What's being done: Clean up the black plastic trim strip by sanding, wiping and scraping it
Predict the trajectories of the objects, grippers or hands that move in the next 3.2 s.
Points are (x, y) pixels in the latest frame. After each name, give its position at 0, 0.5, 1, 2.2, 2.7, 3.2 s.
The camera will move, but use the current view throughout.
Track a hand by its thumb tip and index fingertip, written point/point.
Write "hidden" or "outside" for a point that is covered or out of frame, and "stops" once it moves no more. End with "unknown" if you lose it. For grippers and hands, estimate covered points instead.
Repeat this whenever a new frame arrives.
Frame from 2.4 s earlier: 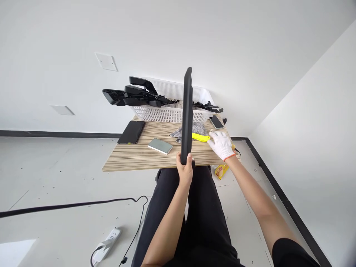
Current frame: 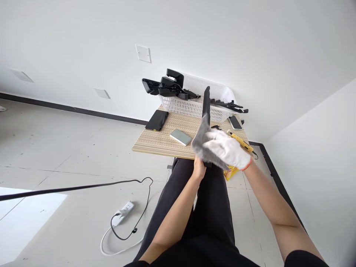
black plastic trim strip: (206, 122) (206, 115) (206, 132) (211, 124) stops
gray cloth: (205, 145) (201, 136) (201, 104) (208, 122) (205, 127) (206, 127)
right hand: (210, 145)/(203, 143) (197, 140)/(195, 127) (199, 104)/(203, 94) (204, 130)/(206, 117) stops

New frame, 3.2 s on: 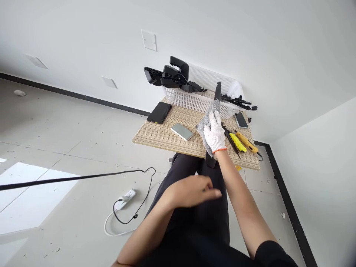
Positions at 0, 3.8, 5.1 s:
gray cloth: (209, 124) (207, 139) (198, 148)
left hand: (218, 202)/(210, 200) (201, 154)/(200, 157) (205, 174)/(206, 164)
right hand: (209, 126)/(211, 112) (204, 152)/(209, 138) (201, 156)/(203, 144)

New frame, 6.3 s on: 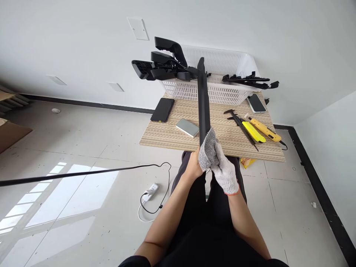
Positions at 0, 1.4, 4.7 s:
gray cloth: (208, 150) (213, 160) (208, 162)
left hand: (211, 157)/(210, 146) (204, 146)/(209, 155) (196, 149)/(207, 154)
right hand: (212, 162)/(217, 144) (209, 163)/(208, 160) (209, 167)/(209, 157)

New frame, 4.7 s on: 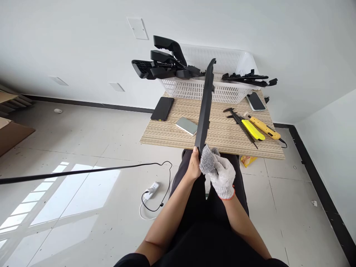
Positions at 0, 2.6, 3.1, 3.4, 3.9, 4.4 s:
black plastic trim strip: (205, 110) (209, 109) (209, 108) (209, 109) (208, 110) (212, 116)
gray cloth: (208, 159) (204, 129) (203, 114) (204, 133) (202, 118) (203, 146)
left hand: (196, 146)/(206, 152) (223, 165)/(220, 161) (219, 159)/(221, 149) unknown
right hand: (208, 164)/(209, 155) (206, 135)/(208, 126) (205, 115)/(208, 109) (205, 136)/(208, 128) (204, 121)/(207, 114) (208, 148)/(211, 138)

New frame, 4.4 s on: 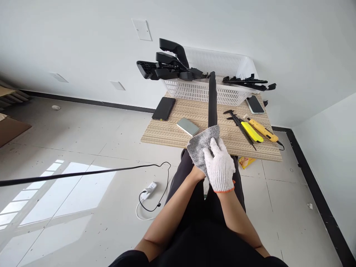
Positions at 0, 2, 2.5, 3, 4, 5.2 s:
black plastic trim strip: (212, 117) (211, 115) (211, 124) (213, 119) (214, 114) (213, 114)
gray cloth: (203, 146) (205, 121) (206, 84) (206, 100) (205, 133) (204, 128)
left hand: (216, 162)/(214, 148) (214, 154)/(216, 155) (213, 148)/(211, 152) (213, 148)/(213, 150) (218, 161)/(219, 152) (214, 157)/(213, 160)
right hand: (208, 147)/(211, 138) (206, 125)/(207, 115) (207, 88)/(209, 77) unknown

